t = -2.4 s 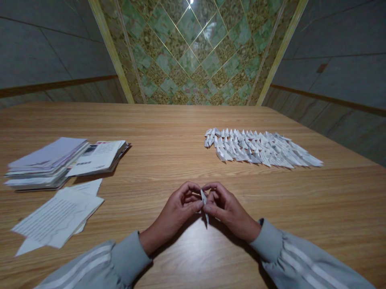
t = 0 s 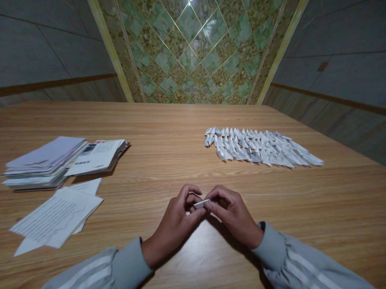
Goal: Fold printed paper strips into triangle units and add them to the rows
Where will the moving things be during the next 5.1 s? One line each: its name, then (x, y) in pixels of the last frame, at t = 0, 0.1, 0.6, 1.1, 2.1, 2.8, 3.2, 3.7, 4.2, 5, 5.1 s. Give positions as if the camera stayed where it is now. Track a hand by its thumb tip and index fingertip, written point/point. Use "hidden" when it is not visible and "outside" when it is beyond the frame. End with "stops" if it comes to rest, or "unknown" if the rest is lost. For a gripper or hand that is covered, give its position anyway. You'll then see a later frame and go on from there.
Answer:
left hand: (207, 208)/(204, 203) (208, 207)/(206, 210) (206, 205)/(204, 212) (206, 204)/(203, 212) (208, 207)/(205, 207) (203, 200)/(202, 202) (203, 202)/(204, 209) (207, 207)/(204, 217) (205, 205)/(204, 212) stops
right hand: (205, 202)/(206, 206) (206, 202)/(208, 207) (208, 201)/(213, 207) (207, 203)/(210, 208) (211, 199)/(212, 204) (211, 196)/(213, 200) (208, 201)/(211, 209) (206, 205)/(209, 211) (208, 202)/(209, 209) (206, 203)/(209, 205) (206, 203)/(209, 206)

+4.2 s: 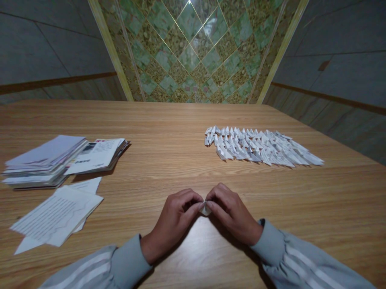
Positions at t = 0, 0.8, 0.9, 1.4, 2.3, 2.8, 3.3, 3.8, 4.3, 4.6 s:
small folded paper boat: (205, 209) (204, 207) (204, 207) (204, 208) (211, 200) (211, 202) (206, 204) (205, 195) stops
left hand: (205, 204)/(204, 211) (203, 203)/(203, 210) (204, 203)/(204, 210) (201, 200)/(201, 209) (195, 191)/(195, 194) (199, 200)/(201, 189) (198, 197)/(198, 199) (189, 188)/(187, 190) (194, 191)/(191, 192) (205, 202)/(199, 195)
right hand: (208, 201)/(209, 208) (206, 202)/(209, 204) (206, 202)/(209, 205) (206, 203)/(209, 208) (213, 193)/(212, 196) (214, 192)/(212, 197) (212, 193)/(212, 201) (218, 196)/(214, 194) (208, 199)/(211, 204) (208, 201)/(211, 202)

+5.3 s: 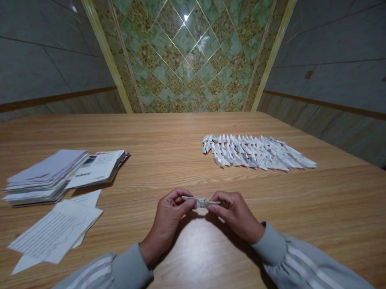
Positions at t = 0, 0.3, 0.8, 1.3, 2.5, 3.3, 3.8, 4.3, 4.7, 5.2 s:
small folded paper boat: (201, 202) (198, 197) (197, 194) (212, 161) stops
left hand: (196, 200)/(190, 199) (192, 195)/(187, 191) (189, 190)/(187, 189) (188, 194)/(189, 185) (190, 195)/(192, 189) (174, 180)/(178, 176) (97, 183)/(98, 174) (91, 175)/(87, 177) (90, 172)/(85, 179) (81, 166)/(81, 168)
right hand: (208, 206)/(210, 212) (209, 201)/(204, 208) (207, 199)/(208, 205) (215, 167)/(217, 167) (214, 161)/(216, 163) (208, 197)/(210, 204) (208, 200)/(208, 207) stops

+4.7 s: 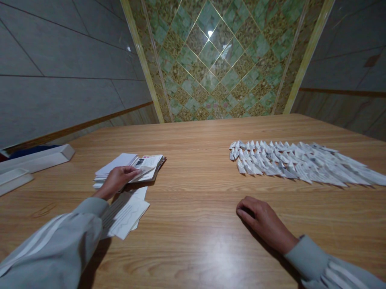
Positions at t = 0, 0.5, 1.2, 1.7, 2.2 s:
printed paper sheet with dark photo: (145, 167) (144, 167) (228, 209) (241, 213) (239, 212)
left hand: (142, 171)/(138, 176) (136, 166)/(136, 168) (242, 242)/(243, 235) (230, 231)/(235, 210) (230, 230)/(240, 224)
right hand: (240, 210)/(241, 218) (240, 210)/(240, 217) (246, 222)/(241, 224) (253, 223)/(255, 232) (251, 217)/(259, 223)

